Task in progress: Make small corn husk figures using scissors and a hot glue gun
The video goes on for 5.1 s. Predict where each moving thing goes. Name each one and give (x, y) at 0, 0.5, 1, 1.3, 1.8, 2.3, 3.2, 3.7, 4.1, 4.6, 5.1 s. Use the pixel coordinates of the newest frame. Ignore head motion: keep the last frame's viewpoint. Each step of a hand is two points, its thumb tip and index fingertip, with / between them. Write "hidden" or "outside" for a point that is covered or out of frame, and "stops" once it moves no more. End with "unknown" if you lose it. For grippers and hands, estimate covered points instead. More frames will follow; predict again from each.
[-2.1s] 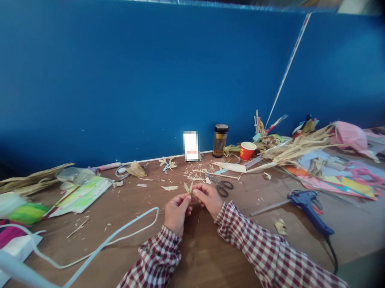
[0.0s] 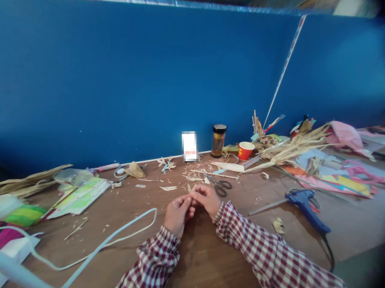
left hand: (194, 197)/(194, 198) (193, 197)/(193, 197) (194, 197)/(194, 196) (194, 197)/(195, 197) (191, 195)/(192, 194) (187, 193)/(188, 192) (193, 197)/(194, 199) (194, 198)/(195, 202) (193, 199)/(195, 203) (194, 199)/(195, 195) (194, 199)/(190, 193)
right hand: (191, 193)/(192, 196) (191, 193)/(192, 196) (192, 193)/(192, 195) (192, 192)/(192, 195) (191, 193)/(191, 190) (201, 204)/(200, 206) (194, 187)/(193, 193) (192, 195)/(193, 198) (190, 194)/(193, 198) (194, 189)/(192, 194) (193, 190)/(192, 194)

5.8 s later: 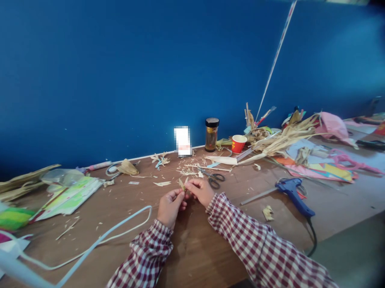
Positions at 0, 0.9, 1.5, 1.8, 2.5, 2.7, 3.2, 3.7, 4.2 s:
small pointed corn husk figure: (183, 185) (174, 183) (174, 182) (175, 183) (185, 189) (185, 188) (186, 187) (183, 190) (187, 184)
thin greenish husk strip: hidden (180, 199) hidden hidden (184, 209) (185, 209) (185, 209) hidden hidden
left hand: (187, 191)/(186, 191) (178, 189)/(179, 187) (178, 189)/(179, 187) (179, 189)/(180, 188) (188, 195)/(188, 199) (188, 195)/(189, 198) (187, 195)/(188, 199) (188, 193)/(188, 194) (188, 193)/(187, 194)
right hand: (186, 183)/(185, 189) (186, 187)/(184, 188) (181, 195)/(180, 199) (179, 196)/(180, 197) (186, 188)/(184, 192) (187, 187)/(182, 191) (186, 190)/(183, 192) (185, 187)/(183, 191) (187, 184)/(189, 188)

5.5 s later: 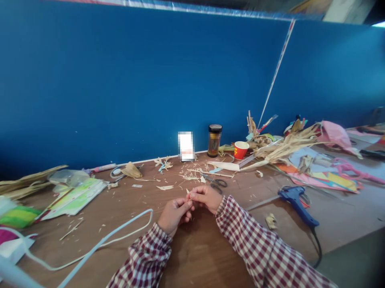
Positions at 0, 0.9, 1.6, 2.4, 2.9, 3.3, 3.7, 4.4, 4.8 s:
left hand: (193, 201)/(194, 208) (192, 200)/(191, 197) (191, 198)/(190, 201) (187, 195)/(187, 196) stops
right hand: (190, 195)/(187, 198) (191, 191)/(188, 194) (189, 194)/(188, 196) (196, 187)/(194, 187) (194, 194)/(194, 192) (192, 196)/(195, 194) (191, 191)/(190, 193) (189, 189)/(189, 189) (188, 191)/(188, 191)

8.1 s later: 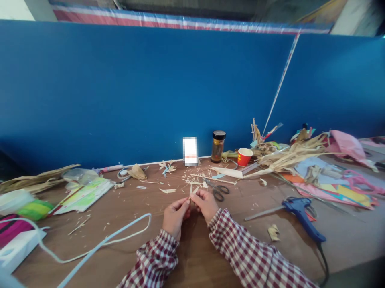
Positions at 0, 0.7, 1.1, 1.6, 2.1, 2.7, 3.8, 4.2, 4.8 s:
small pointed corn husk figure: (192, 192) (192, 193) (188, 193) (185, 192) (186, 192) (192, 195) (201, 198) (193, 201) (196, 203)
left hand: (191, 200)/(190, 198) (191, 199)/(190, 199) (188, 198)/(188, 198) (186, 199)/(185, 198) (186, 198)/(185, 199) (189, 202)/(191, 203) (180, 207)/(179, 202) (186, 206)/(187, 202) (196, 207)/(197, 212)
right hand: (191, 194)/(193, 200) (191, 195)/(192, 200) (197, 188)/(197, 187) unknown

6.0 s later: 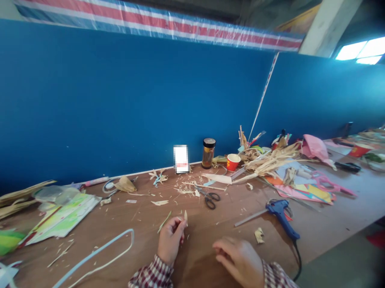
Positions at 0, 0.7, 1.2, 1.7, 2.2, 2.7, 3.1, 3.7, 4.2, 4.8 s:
wide flat corn husk piece: (218, 178) (218, 178) (218, 178) (219, 178) (212, 170) stops
left hand: (186, 221)/(186, 226) (187, 222)/(186, 224) (187, 222)/(187, 225) (188, 223)/(187, 225) (192, 226)/(191, 227) stops
right hand: (220, 257)/(213, 251) (268, 204)/(264, 205) (246, 190)/(244, 189) (234, 188)/(233, 184) (238, 186)/(237, 182) (238, 186)/(237, 183) (238, 186)/(237, 184) (236, 182)/(235, 178) (234, 183)/(234, 180) (235, 175)/(234, 174)

